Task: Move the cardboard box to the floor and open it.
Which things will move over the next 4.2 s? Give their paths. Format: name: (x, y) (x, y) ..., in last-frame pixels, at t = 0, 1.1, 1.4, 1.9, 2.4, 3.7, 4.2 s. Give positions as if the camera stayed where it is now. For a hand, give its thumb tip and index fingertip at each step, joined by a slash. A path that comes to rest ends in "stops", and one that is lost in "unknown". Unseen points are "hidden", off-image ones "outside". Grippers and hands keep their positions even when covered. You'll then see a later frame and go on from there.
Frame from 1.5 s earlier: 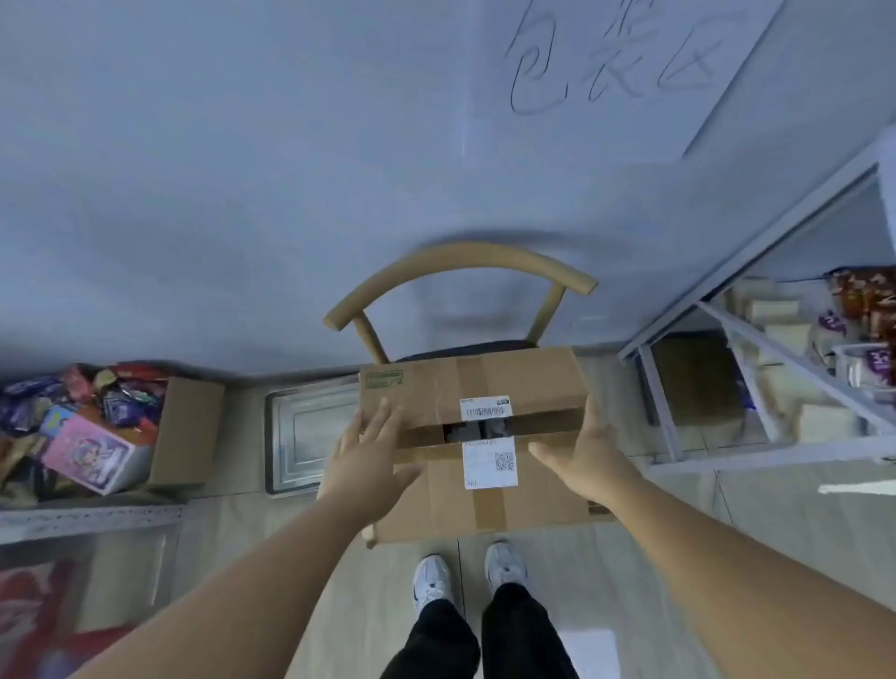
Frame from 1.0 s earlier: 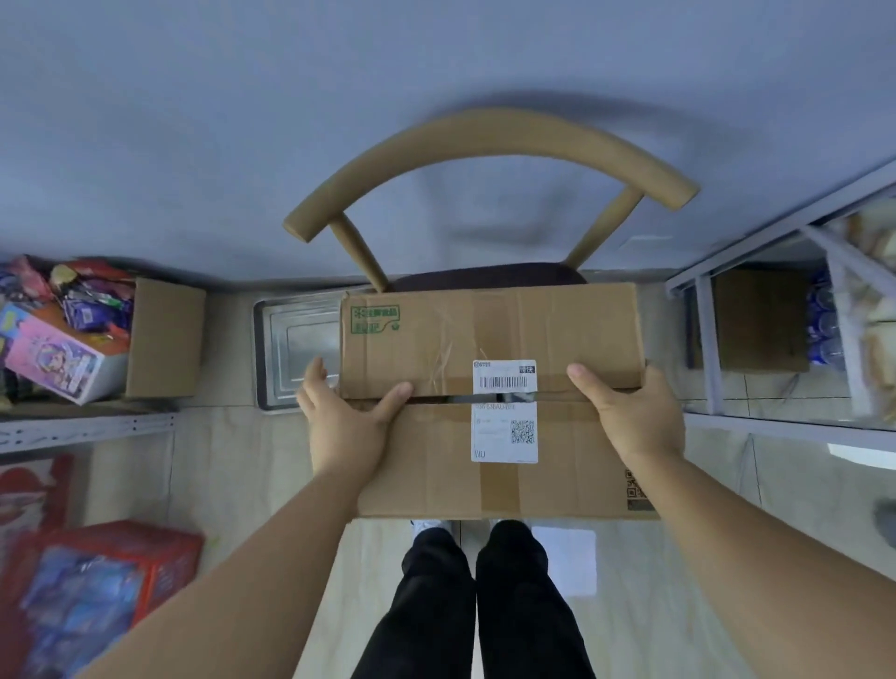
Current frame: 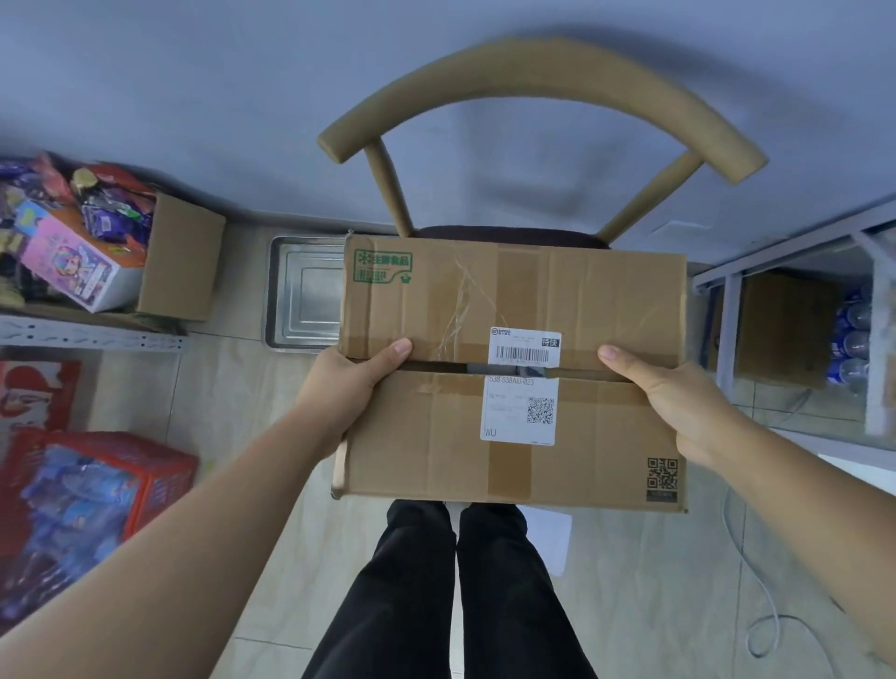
brown cardboard box: (512, 371) hidden hidden hidden outside outside outside

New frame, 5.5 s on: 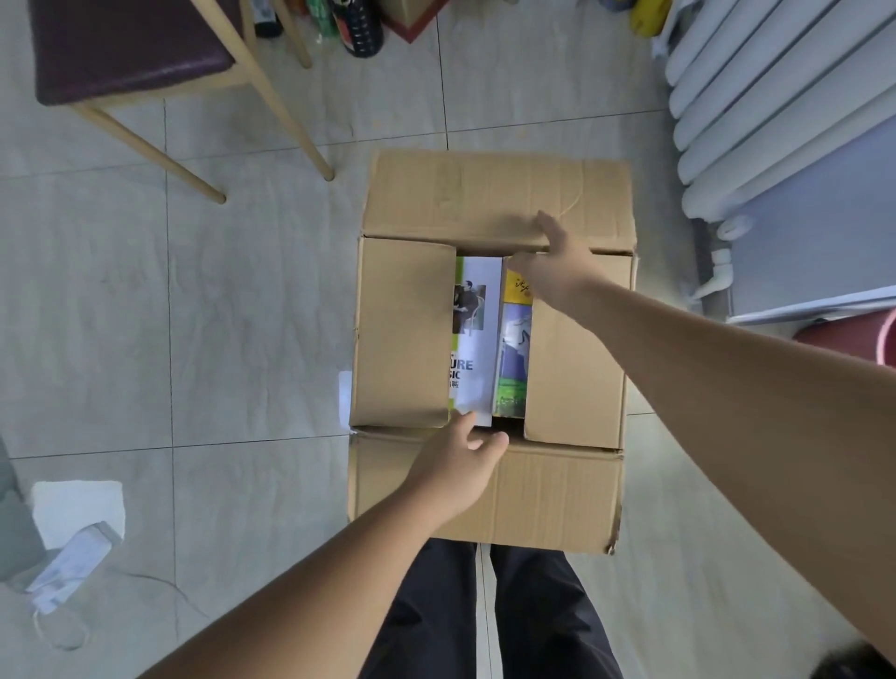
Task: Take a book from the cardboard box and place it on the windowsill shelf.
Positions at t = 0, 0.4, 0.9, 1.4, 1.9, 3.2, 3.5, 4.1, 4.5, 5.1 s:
brown cardboard box: (490, 344) (491, 334) (510, 334) (498, 341) stops
book stack with yellow wolf cover: (515, 340) (515, 340) (515, 340) (515, 340) (515, 340) (565, 314) (575, 312) (615, 332) outside hidden
left hand: (501, 429)/(475, 407) (499, 415)/(481, 394) (461, 422)/(417, 386) (376, 372)/(341, 373) (454, 386)/(422, 369) (518, 386)/(488, 345) (534, 384)/(505, 355) (539, 338)/(527, 350) (639, 304)/(594, 302) unknown
right hand: (518, 259)/(542, 209) (482, 384)/(480, 367) (580, 377)/(625, 341) (590, 399)/(620, 379) (580, 397)/(594, 376) (570, 362)/(577, 369) (565, 359)/(576, 373) (583, 379)/(571, 361) (679, 387)/(644, 365) unknown

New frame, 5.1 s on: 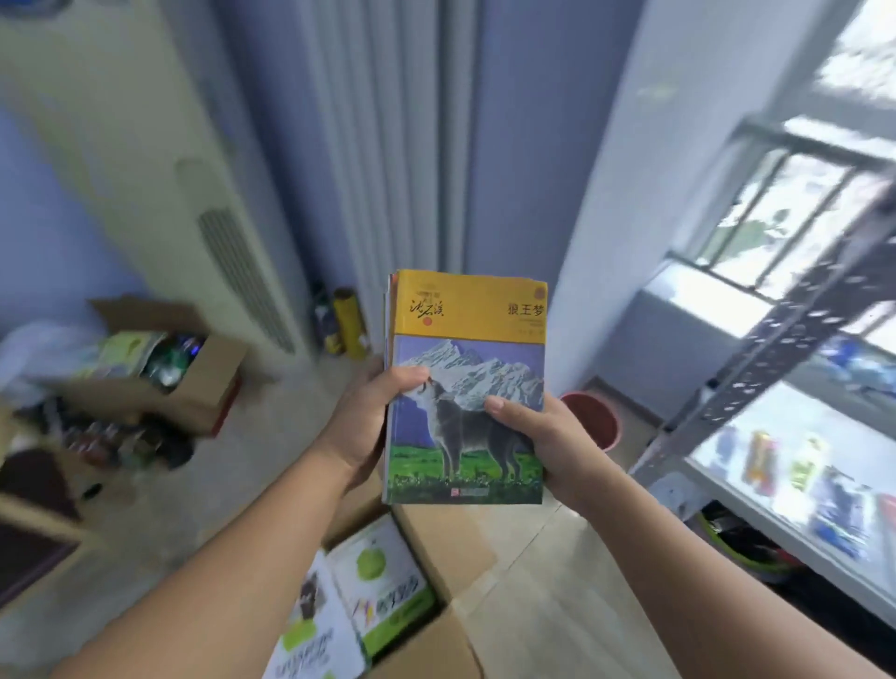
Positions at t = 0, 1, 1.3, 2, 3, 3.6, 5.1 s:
book stack with yellow wolf cover: (466, 388) outside outside outside outside outside hidden
left hand: (429, 373)/(436, 364) outside outside outside outside outside (281, 649)/(254, 652)
right hand: (482, 406)/(478, 394) outside outside outside outside outside (335, 619)/(358, 606)

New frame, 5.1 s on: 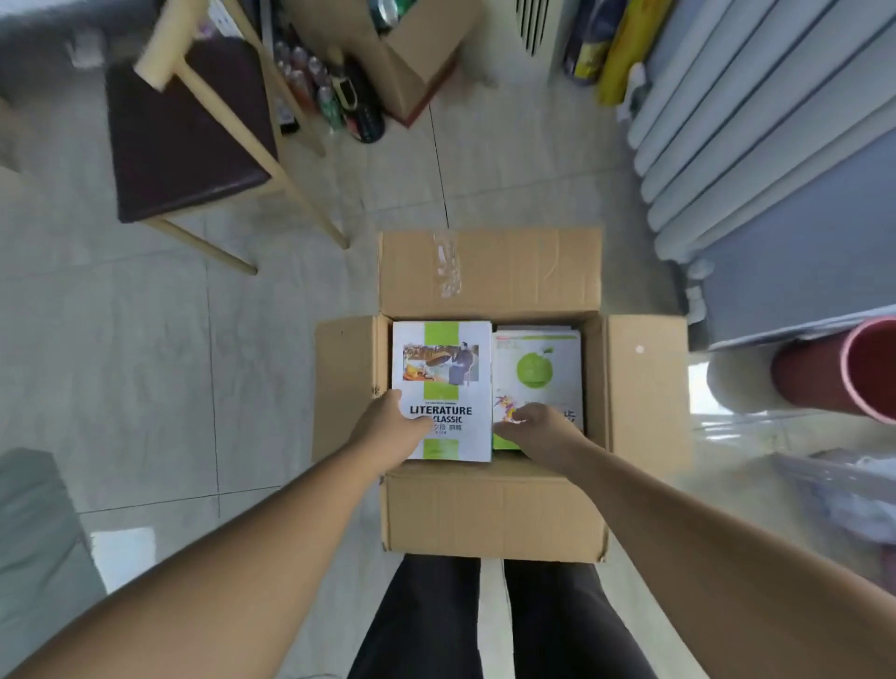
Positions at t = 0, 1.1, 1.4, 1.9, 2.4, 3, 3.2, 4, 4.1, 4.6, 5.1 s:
white and green Literature of Classic book stack: (441, 389) (470, 391) (485, 393) (480, 391) (488, 388) outside hidden hidden hidden hidden hidden
left hand: (428, 416)/(400, 392) (432, 398)/(411, 385) (442, 398)/(404, 383) (462, 364)/(448, 379) (468, 378)/(472, 377) outside unknown
right hand: (492, 425)/(513, 417) (477, 407)/(481, 402) (489, 407)/(494, 403) (486, 409)/(520, 403) (506, 393)/(503, 392) outside unknown

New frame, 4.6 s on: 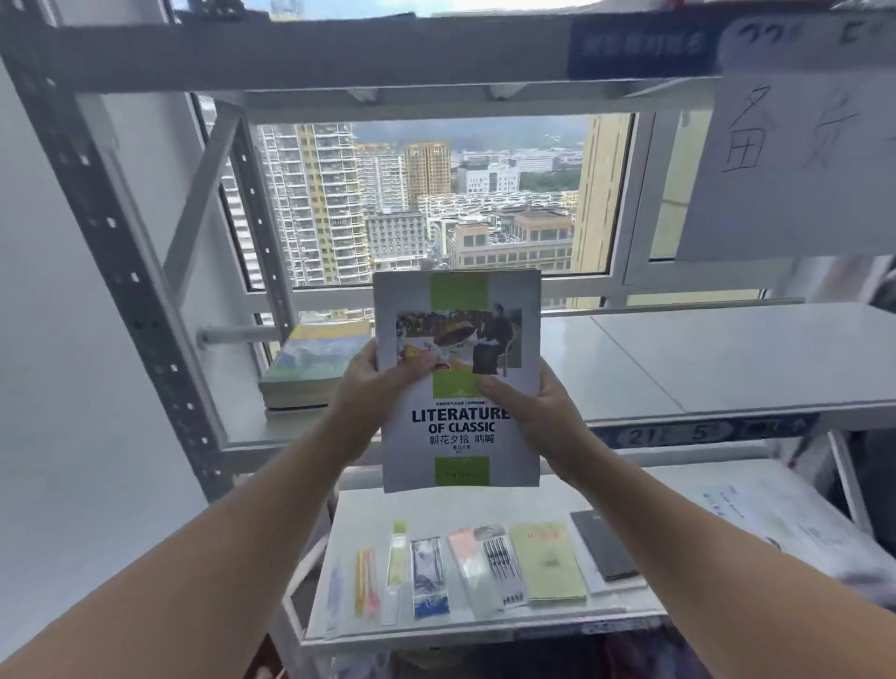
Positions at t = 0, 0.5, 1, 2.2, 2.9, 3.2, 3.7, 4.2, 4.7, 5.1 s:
white and green Literature of Classic book stack: (459, 381) (449, 345) (448, 345) (428, 361) stops
left hand: (433, 361)/(425, 352) (428, 333)/(422, 323) (431, 346)/(419, 362) (257, 462)/(226, 439) unknown
right hand: (481, 384)/(492, 364) (463, 353)/(476, 335) (458, 350)/(465, 358) (313, 418)/(319, 380) outside unknown

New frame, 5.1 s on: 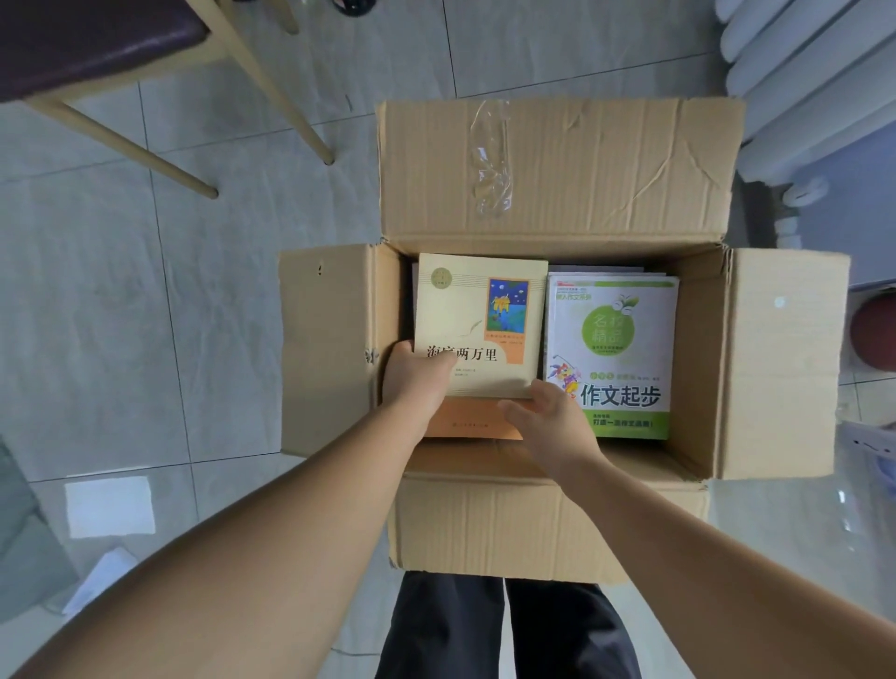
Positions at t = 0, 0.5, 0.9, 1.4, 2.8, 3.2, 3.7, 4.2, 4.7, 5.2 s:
beige and orange book stack: (477, 346) (483, 354) (484, 367) outside hidden hidden hidden hidden hidden hidden
left hand: (449, 355)/(436, 352) (476, 328)/(445, 331) (464, 350)/(480, 344) unknown
right hand: (504, 404)/(505, 396) (506, 394)/(530, 383) (506, 384)/(540, 371) outside unknown

